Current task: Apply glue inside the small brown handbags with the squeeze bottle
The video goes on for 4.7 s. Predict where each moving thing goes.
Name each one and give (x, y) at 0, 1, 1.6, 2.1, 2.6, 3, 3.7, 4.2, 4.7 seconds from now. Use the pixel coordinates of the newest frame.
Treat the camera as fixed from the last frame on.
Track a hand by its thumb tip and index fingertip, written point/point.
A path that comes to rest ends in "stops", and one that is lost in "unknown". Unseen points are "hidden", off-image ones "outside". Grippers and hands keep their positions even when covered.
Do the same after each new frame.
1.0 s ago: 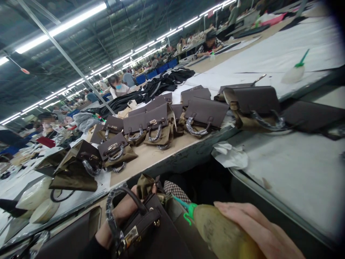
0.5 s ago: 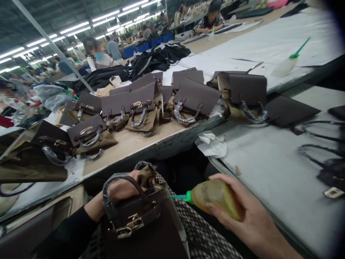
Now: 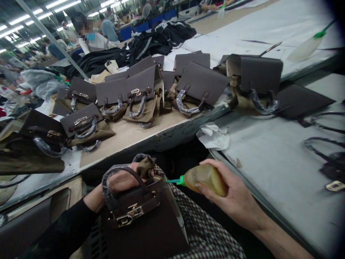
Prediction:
small brown handbag: (141, 219) (143, 226) (143, 228) (146, 229) (153, 207) (149, 211) (144, 216) (145, 221) (144, 220)
amber glue squeeze bottle with green nozzle: (204, 179) (208, 188) (214, 212) (220, 205) (217, 191) (210, 190) (213, 197) (212, 205) (216, 212)
left hand: (150, 182)/(154, 178) (152, 183)/(155, 180) (154, 186)/(155, 181) (144, 194)/(150, 184) (138, 213)/(143, 205) (140, 218)/(147, 214) (143, 233)/(147, 232) outside/(147, 258) (143, 256)/(151, 254)
right hand: (198, 182)/(200, 166) (200, 192)/(204, 173) (206, 217)/(205, 196) (215, 198)/(212, 191) (212, 191)/(216, 178) (204, 189)/(206, 178) (208, 194)/(209, 184) (204, 199)/(206, 192) (211, 204)/(210, 204)

